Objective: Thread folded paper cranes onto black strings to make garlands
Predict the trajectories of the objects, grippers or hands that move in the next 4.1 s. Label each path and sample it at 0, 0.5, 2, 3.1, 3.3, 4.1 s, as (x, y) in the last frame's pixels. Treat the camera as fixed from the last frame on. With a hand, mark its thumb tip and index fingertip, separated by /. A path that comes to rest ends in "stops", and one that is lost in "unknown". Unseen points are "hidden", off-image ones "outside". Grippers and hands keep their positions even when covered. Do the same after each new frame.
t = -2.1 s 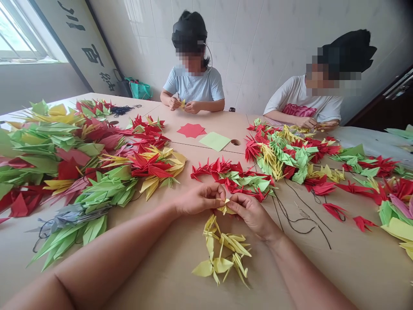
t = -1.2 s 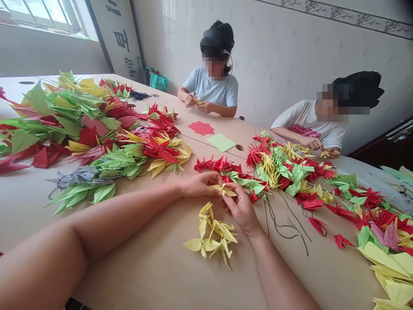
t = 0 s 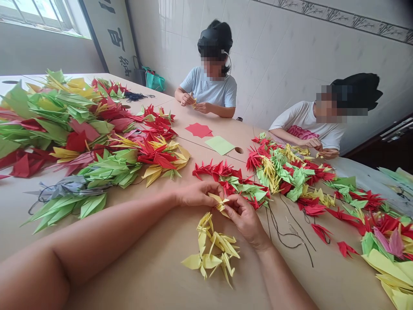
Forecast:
left hand: (222, 207)/(223, 202) (222, 208)/(222, 205) (224, 200)/(219, 200) (224, 201)/(218, 195) (223, 200)/(219, 194) (221, 197)/(219, 196)

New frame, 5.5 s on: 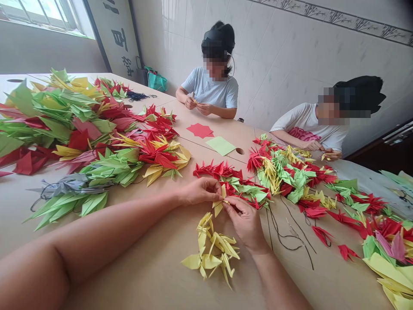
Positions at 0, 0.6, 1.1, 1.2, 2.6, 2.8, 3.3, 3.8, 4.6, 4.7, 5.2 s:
left hand: (225, 200)/(220, 198) (224, 197)/(222, 198) (222, 205)/(226, 195) (223, 206)/(225, 195) (225, 206)/(232, 185) (224, 206)/(231, 186) (222, 211)/(230, 183) (215, 224)/(229, 181) (213, 210)/(223, 176) (214, 208)/(223, 176) (217, 203)/(225, 176)
right hand: (225, 202)/(221, 201) (224, 203)/(221, 202) (228, 199)/(227, 200) (228, 199)/(227, 201) (229, 200)/(229, 200) (230, 200)/(230, 201) (234, 202)/(233, 199) (241, 198)/(238, 200) (231, 201)/(231, 203) (229, 202)/(228, 205) (227, 200)/(227, 206)

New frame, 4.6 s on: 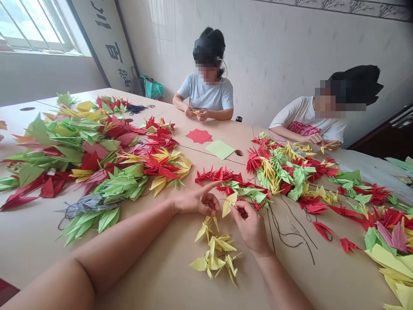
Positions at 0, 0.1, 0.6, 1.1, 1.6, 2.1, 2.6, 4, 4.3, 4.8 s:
yellow paper crane garland on black string: (216, 246) (217, 245) (217, 245) (218, 245) (218, 246) (217, 251) (211, 272) (214, 248) (213, 246) (214, 255)
left hand: (215, 217)/(223, 183) (215, 215)/(223, 182) (218, 210)/(224, 183) (219, 211)/(225, 187) (220, 209)/(225, 191) (223, 217)/(220, 196) (219, 211)/(215, 198) (225, 224)/(223, 215) (221, 214)/(219, 213) (227, 233)/(228, 235)
right hand: (232, 206)/(231, 208) (229, 207)/(229, 210) (227, 206)/(228, 211) (246, 200)/(248, 214) (239, 209)/(240, 220) (222, 233)/(222, 227) (222, 273)/(214, 273) (234, 228)/(237, 238) (231, 228)/(235, 238) (233, 226)/(235, 235)

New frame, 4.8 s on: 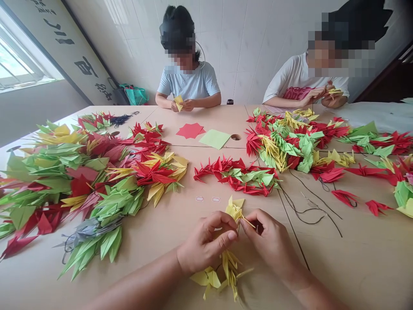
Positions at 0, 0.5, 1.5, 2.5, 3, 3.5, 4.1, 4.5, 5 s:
left hand: (236, 231)/(237, 231) (237, 237)/(243, 245) (236, 224)/(228, 223) (239, 229)/(229, 227) (235, 225)/(229, 224) (235, 226)/(229, 225) (236, 226)/(227, 224) stops
right hand: (242, 219)/(247, 228) (244, 215)/(250, 225) (237, 220)/(243, 230) (233, 226)/(242, 234) (233, 224)/(237, 232) (236, 221)/(241, 235) (234, 225)/(238, 236) stops

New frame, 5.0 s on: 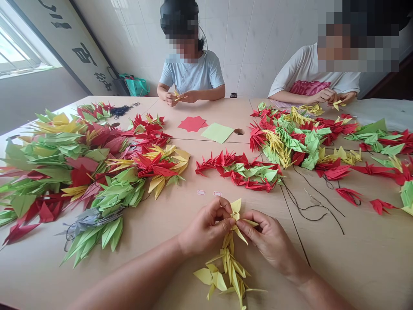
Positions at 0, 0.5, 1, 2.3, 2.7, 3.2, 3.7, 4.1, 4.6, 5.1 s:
left hand: (237, 218)/(230, 216) (225, 202)/(225, 204) (232, 226)/(231, 198) (224, 214)/(228, 199) (230, 217)/(231, 201) (229, 216)/(230, 201) (225, 210)/(227, 199) (221, 232)/(229, 226) (227, 233)/(233, 226) (231, 227)/(234, 219)
right hand: (235, 220)/(237, 229) (242, 212)/(241, 220) (242, 212)/(239, 218) (238, 216)/(238, 213) (240, 212)/(243, 219) (242, 210)/(246, 221) (245, 208)/(248, 221) (252, 207)/(254, 208) (237, 244)/(239, 242) (240, 224)/(244, 233)

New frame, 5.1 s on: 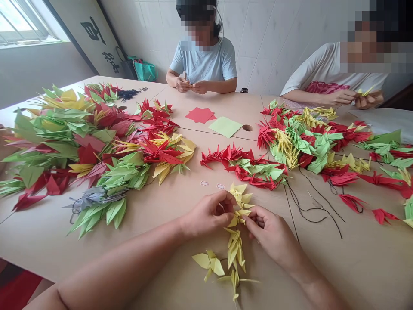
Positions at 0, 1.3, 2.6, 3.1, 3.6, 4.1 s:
left hand: (233, 218)/(236, 211) (241, 215)/(238, 204) (240, 210)/(237, 200) (240, 212)/(238, 202) (241, 220)/(239, 197) (239, 216)/(236, 191)
right hand: (241, 216)/(244, 225) (238, 212)/(239, 223) (238, 210)/(235, 217) (236, 212)/(235, 216) (240, 208)/(239, 210) (240, 208)/(242, 210)

